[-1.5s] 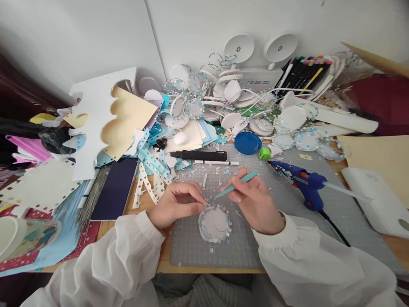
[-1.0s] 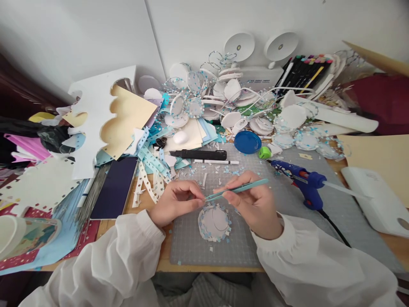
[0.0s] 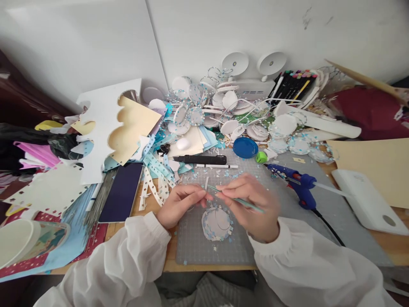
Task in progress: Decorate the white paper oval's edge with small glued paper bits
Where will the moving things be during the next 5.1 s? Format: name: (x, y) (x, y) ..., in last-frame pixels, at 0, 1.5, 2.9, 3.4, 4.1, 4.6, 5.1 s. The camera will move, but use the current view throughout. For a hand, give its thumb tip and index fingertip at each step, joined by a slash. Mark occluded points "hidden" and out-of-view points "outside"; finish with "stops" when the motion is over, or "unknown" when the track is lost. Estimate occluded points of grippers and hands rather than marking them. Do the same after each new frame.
teal tweezers: (238, 200) (194, 220) (198, 217) (198, 217) (197, 218) (193, 221) (192, 220)
blue hot glue gun: (296, 182) (300, 179) (253, 185) (254, 184) (261, 180) (285, 186) (286, 184)
small blue paper bit: (210, 186) hidden (212, 196) (212, 196) (212, 196) (206, 194) hidden
left hand: (205, 192)/(210, 204) (211, 196)/(204, 215) (215, 201)/(208, 216) (215, 201)/(208, 216) (214, 201)/(208, 216) (210, 197)/(207, 214) (205, 192)/(201, 209)
right hand: (220, 197)/(221, 199) (285, 188)/(299, 191) (248, 191)/(260, 204) (249, 192)/(261, 204) (255, 183)/(259, 179) (285, 198)/(295, 191) (208, 223)/(198, 221)

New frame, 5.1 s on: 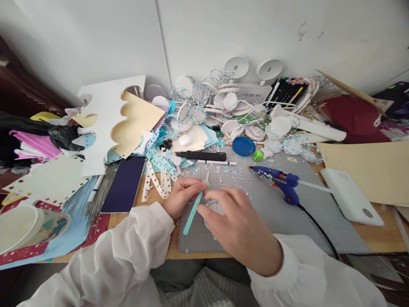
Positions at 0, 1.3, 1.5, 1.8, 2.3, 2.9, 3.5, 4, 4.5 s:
teal tweezers: (195, 209) (238, 175) (238, 175) (237, 176) (237, 176) (235, 176) (237, 176) (234, 177) (234, 177)
left hand: (208, 183)/(203, 199) (219, 202)/(214, 210) stops
right hand: (211, 210)/(202, 209) (233, 176)/(235, 178) (233, 176)/(235, 177) (232, 177)/(235, 178) (232, 177)/(234, 178) (230, 177)/(232, 178) (234, 173)/(237, 175) (229, 177)/(233, 178) (229, 176)/(232, 177)

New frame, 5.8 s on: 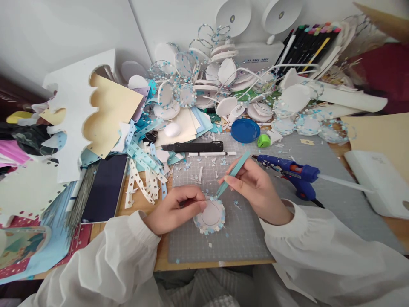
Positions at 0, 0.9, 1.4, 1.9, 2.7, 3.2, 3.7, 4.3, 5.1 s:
teal tweezers: (233, 176) (258, 161) (233, 180) (229, 183) (243, 170) (228, 181) (240, 185) (239, 184) (244, 203)
small blue paper bit: hidden hidden hidden hidden hidden (207, 189) (205, 188) (204, 192) (210, 180)
left hand: (208, 203)/(199, 214) (210, 211)/(198, 219) (200, 195)/(197, 190) (198, 191)/(196, 193) (185, 179)/(177, 177) (178, 179)/(184, 183) (206, 197)/(206, 192) (201, 195)/(206, 196) (196, 186)/(204, 193)
right hand: (225, 175)/(230, 173) (247, 163)/(251, 158) (232, 185)/(233, 181) (227, 190)/(227, 184) (234, 172)/(233, 171) (221, 184)/(219, 185) (232, 185)/(235, 187) (231, 185)/(234, 184) (230, 193)/(222, 199)

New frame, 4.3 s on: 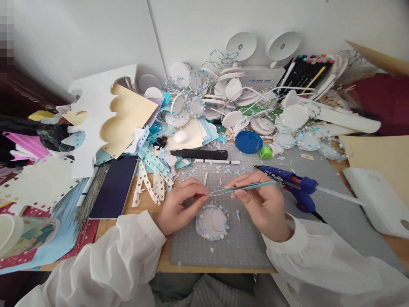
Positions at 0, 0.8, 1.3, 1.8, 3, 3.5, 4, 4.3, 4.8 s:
teal tweezers: (243, 188) (248, 205) (202, 222) (189, 213) (188, 220) stops
blue hot glue gun: (295, 183) (295, 183) (295, 183) (295, 183) (252, 179) (254, 182) stops
small blue paper bit: (210, 194) (218, 182) (209, 185) (201, 187) (207, 190) stops
left hand: (207, 198)/(212, 199) (204, 188)/(210, 196) (200, 189)/(202, 202) (200, 188)/(196, 204) (207, 199)/(199, 214) stops
right hand: (236, 189)/(239, 188) (235, 196)/(228, 200) (202, 215)/(194, 215) unknown

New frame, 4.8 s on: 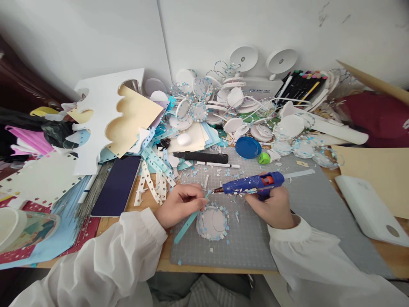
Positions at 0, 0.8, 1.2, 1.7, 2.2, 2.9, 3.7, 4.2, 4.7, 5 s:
teal tweezers: (190, 219) (191, 219) (191, 218) (193, 220) (195, 220) (193, 217) (242, 184) (239, 186) (238, 185) (235, 185)
blue hot glue gun: (255, 184) (252, 185) (252, 178) (284, 184) (286, 187) stops
small blue paper bit: (210, 192) (209, 192) (210, 192) (208, 190) (207, 189) (212, 195) (218, 202) (220, 206) (220, 205) hidden
left hand: (209, 200)/(202, 214) (210, 201)/(201, 214) (210, 201)/(202, 215) (209, 198)/(204, 213) (208, 196)/(206, 211) (202, 186)/(186, 200) (215, 218)/(211, 221) (213, 214)/(210, 220) stops
right hand: (250, 190)/(255, 199) (249, 190)/(253, 196) (247, 183)/(255, 188) (274, 190)/(281, 193) (283, 231)/(290, 224) (192, 212)/(191, 214) (239, 183)/(241, 184) (236, 184)/(239, 185) (235, 183)/(237, 183) (231, 184)/(234, 185)

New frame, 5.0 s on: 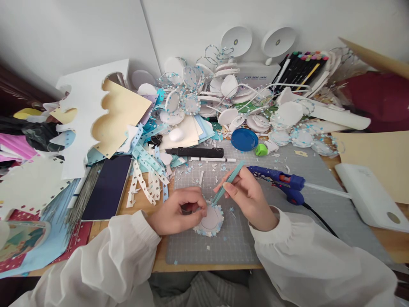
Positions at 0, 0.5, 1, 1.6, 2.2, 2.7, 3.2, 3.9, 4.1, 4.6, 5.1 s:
teal tweezers: (229, 182) (233, 178) (243, 181) (242, 180) (232, 184) (227, 183) (227, 183) (228, 183) stops
white paper oval with decorated edge: (208, 219) (208, 219) (208, 194) (213, 182) (207, 192) (206, 190) (206, 190) (206, 189) (208, 188) (209, 192) (209, 191)
left hand: (207, 213)/(204, 219) (206, 211)/(201, 218) (197, 188)/(194, 199) (190, 186)/(190, 196) (197, 185)/(195, 198) (198, 187)/(199, 199) (204, 196)/(209, 195) (194, 182)/(194, 198) (193, 183)/(201, 190) (202, 197)/(202, 194) (201, 194)/(199, 197)
right hand: (224, 181)/(228, 181) (233, 172)/(234, 175) (233, 180)/(234, 177) (223, 176)/(226, 176) (215, 186)/(218, 184) (212, 187)/(213, 182) (213, 185)/(214, 182) (213, 186)/(216, 180) (214, 185)/(217, 180) (214, 185)/(218, 183) (214, 184)/(218, 183)

